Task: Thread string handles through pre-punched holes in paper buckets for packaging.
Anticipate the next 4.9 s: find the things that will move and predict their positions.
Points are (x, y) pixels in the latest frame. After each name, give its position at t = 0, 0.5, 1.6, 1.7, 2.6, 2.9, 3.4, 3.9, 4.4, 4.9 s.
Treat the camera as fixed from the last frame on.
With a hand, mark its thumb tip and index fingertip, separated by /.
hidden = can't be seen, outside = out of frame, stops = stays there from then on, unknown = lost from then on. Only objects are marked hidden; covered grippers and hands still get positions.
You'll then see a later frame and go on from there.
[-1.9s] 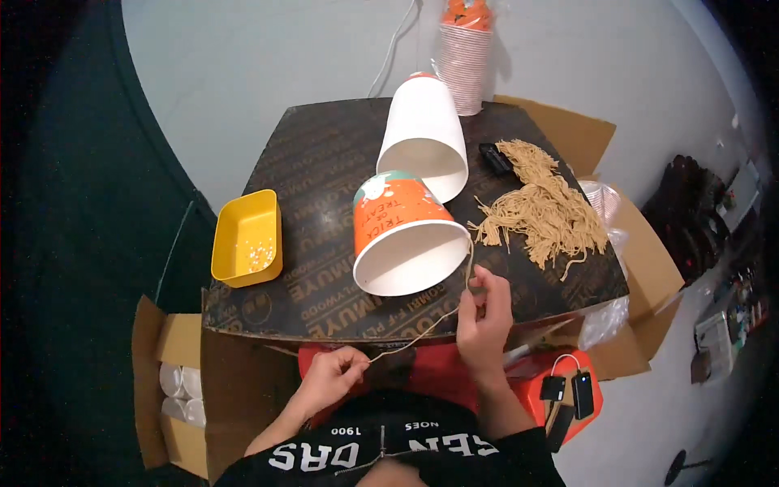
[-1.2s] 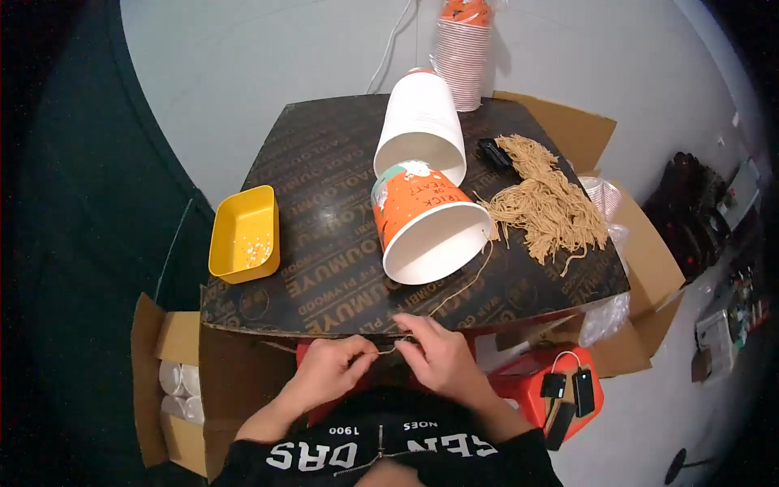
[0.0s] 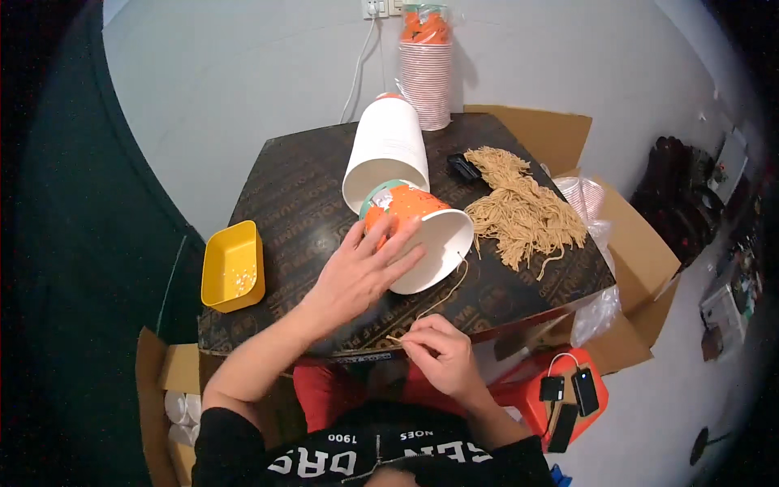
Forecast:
orange Halloween paper bucket: (416, 234) (400, 249) (391, 269) (381, 266) (396, 252) (399, 265) stops
tan string handle: (446, 298) (493, 275) (394, 307) (389, 312) (376, 301) (454, 331) (459, 333) stops
left hand: (381, 266)/(415, 242) (348, 295)/(357, 279) (346, 312)/(365, 305) (363, 314)/(380, 287) (354, 299)/(353, 302) (349, 306)/(350, 308) (351, 309)/(354, 310) stops
right hand: (407, 346)/(406, 340) (437, 330)/(435, 325) (401, 316)/(400, 309) (391, 320)/(391, 313) (388, 307)/(388, 301) (382, 311)/(382, 303) (380, 310)/(382, 313) stops

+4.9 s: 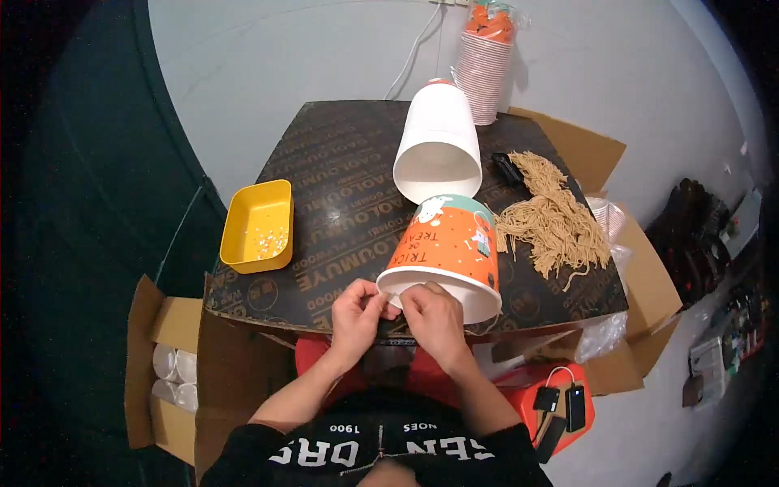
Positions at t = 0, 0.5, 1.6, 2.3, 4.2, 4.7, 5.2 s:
orange Halloween paper bucket: (443, 254) (444, 253) (393, 240) (393, 239) (369, 235) (369, 239) (371, 242)
tan string handle: (486, 331) (489, 327) (449, 241) (447, 248) (431, 267) (427, 257) (429, 257)
left hand: (383, 292)/(384, 295) (384, 292)/(385, 292) (396, 299)/(396, 306) (383, 294)/(386, 308) (407, 301)/(411, 288) (406, 313)/(410, 303) (406, 312)/(406, 307)
right hand: (406, 298)/(409, 302) (397, 309)/(399, 302) (411, 306)/(413, 297) (409, 306)/(414, 299) (418, 314)/(419, 306) (419, 301)/(418, 293) (425, 296)/(423, 301)

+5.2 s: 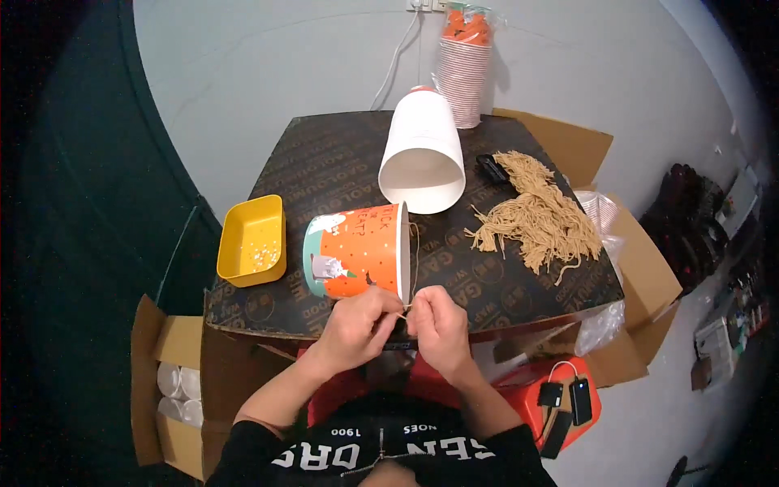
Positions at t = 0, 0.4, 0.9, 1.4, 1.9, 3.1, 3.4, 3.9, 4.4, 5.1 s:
orange Halloween paper bucket: (359, 251) (377, 255) (375, 263) (375, 266) (380, 262) stops
tan string handle: (416, 262) (434, 279) (439, 289) (441, 290) (441, 289) (444, 283) (445, 280) (444, 282) (444, 285) (435, 290)
left hand: (397, 316)/(396, 311) (390, 315)/(385, 313) (392, 321)/(391, 320) (396, 322)/(402, 312) (391, 321)/(396, 314) (392, 330)/(401, 323) (388, 330)/(398, 321) (386, 325)/(389, 323) (398, 322)/(387, 316) (399, 331)/(414, 313)
right hand: (415, 300)/(414, 305) (400, 318)/(403, 312) (405, 316)/(410, 307) (406, 322)/(412, 315) (412, 320)/(405, 293) (408, 309)/(405, 317) (416, 303)/(411, 311) (420, 298)/(416, 306) (416, 305)/(412, 311) (416, 312)/(411, 320)

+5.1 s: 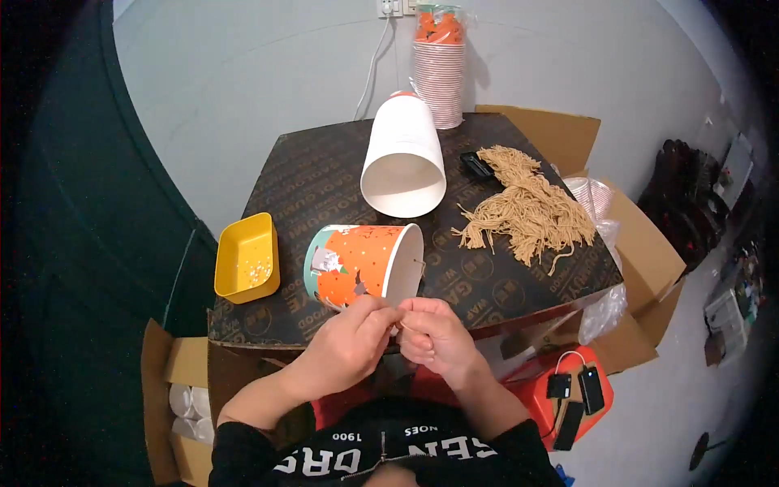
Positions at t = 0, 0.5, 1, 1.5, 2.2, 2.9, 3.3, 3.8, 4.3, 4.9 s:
orange Halloween paper bucket: (364, 265) (367, 266) (370, 271) (370, 268) (368, 267) (370, 267) (368, 265) (368, 262) (378, 256) (379, 264)
tan string handle: (419, 289) (427, 285) (399, 305) (433, 293) (432, 277) (432, 286) (429, 286) (430, 282) (434, 273) (437, 277)
left hand: (387, 331)/(398, 312) (389, 331)/(395, 314) (377, 319)/(379, 312) (377, 317)/(378, 307) (384, 317)/(382, 312) (384, 320)/(384, 314) (386, 318)/(384, 312) (387, 312)/(386, 305) (388, 317)/(387, 309) (381, 318)/(379, 322)
right hand: (403, 312)/(399, 320) (403, 312)/(402, 322) (409, 304)/(404, 296) (389, 316)/(394, 304) (397, 312)/(402, 306) (398, 313)/(405, 307) (400, 317)/(401, 307) (400, 318)/(399, 314) (399, 311)/(392, 313) (420, 297)/(425, 298)

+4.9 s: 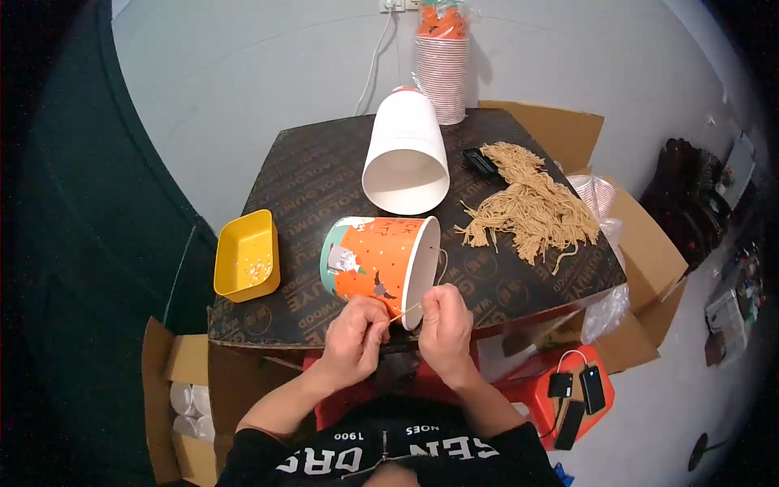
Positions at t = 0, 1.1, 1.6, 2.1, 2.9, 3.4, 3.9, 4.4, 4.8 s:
orange Halloween paper bucket: (381, 263) (355, 265) (350, 259) (278, 152) (281, 180) stops
tan string handle: (441, 276) (409, 240) (429, 240) hidden hidden hidden hidden hidden hidden
orange Halloween paper bucket: hidden hidden hidden hidden hidden (407, 183) (414, 183) (407, 194) (408, 207)
left hand: (383, 319)/(382, 323) (332, 326)/(275, 263) (280, 282)/(300, 247) (281, 155)/(239, 127) (331, 168)/(327, 172) (364, 209)/(361, 191) (374, 212)/(375, 196) (372, 211)/(363, 202) (369, 209)/(365, 205)
right hand: (423, 297)/(428, 298) (403, 327)/(396, 319) (394, 332)/(390, 309) (436, 297)/(442, 277) (441, 269)/(442, 254) (444, 194)/(453, 192) (453, 193)/(460, 196) (446, 229)/(440, 216) (465, 253)/(452, 232)

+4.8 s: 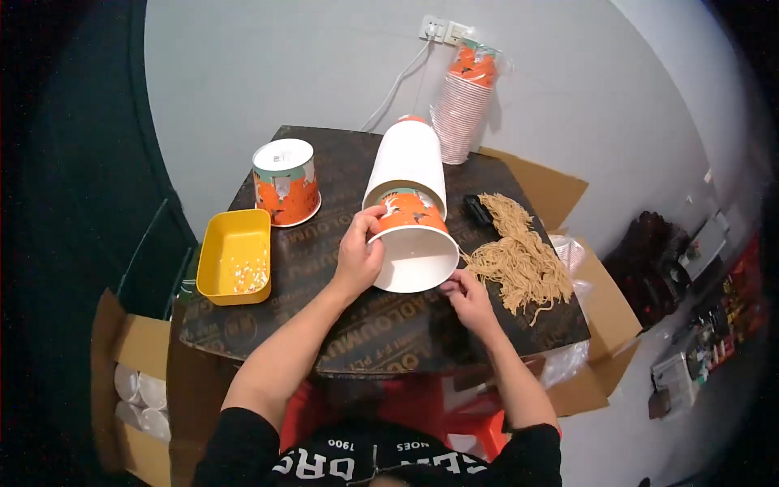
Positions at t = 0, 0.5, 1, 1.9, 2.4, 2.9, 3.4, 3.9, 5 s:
orange Halloween paper bucket: (413, 242) (415, 250) (417, 261) (389, 297) (374, 303) (376, 308) (370, 324) (370, 317) (375, 308)
left hand: (376, 238)/(375, 233) (385, 242)/(384, 234) (391, 245)/(396, 232) (387, 311)/(399, 299) (382, 333)/(399, 315) (386, 341)/(393, 337) (385, 351)/(394, 340) (378, 339)/(396, 320) (381, 345)/(402, 316)
right hand: (454, 294)/(445, 273) (441, 292)/(439, 287) (429, 315)/(429, 312) (405, 340)/(409, 345) (410, 352)/(405, 341) (397, 352)/(404, 344) (407, 361)/(407, 342) (418, 347)/(409, 339) (416, 352)/(412, 351)

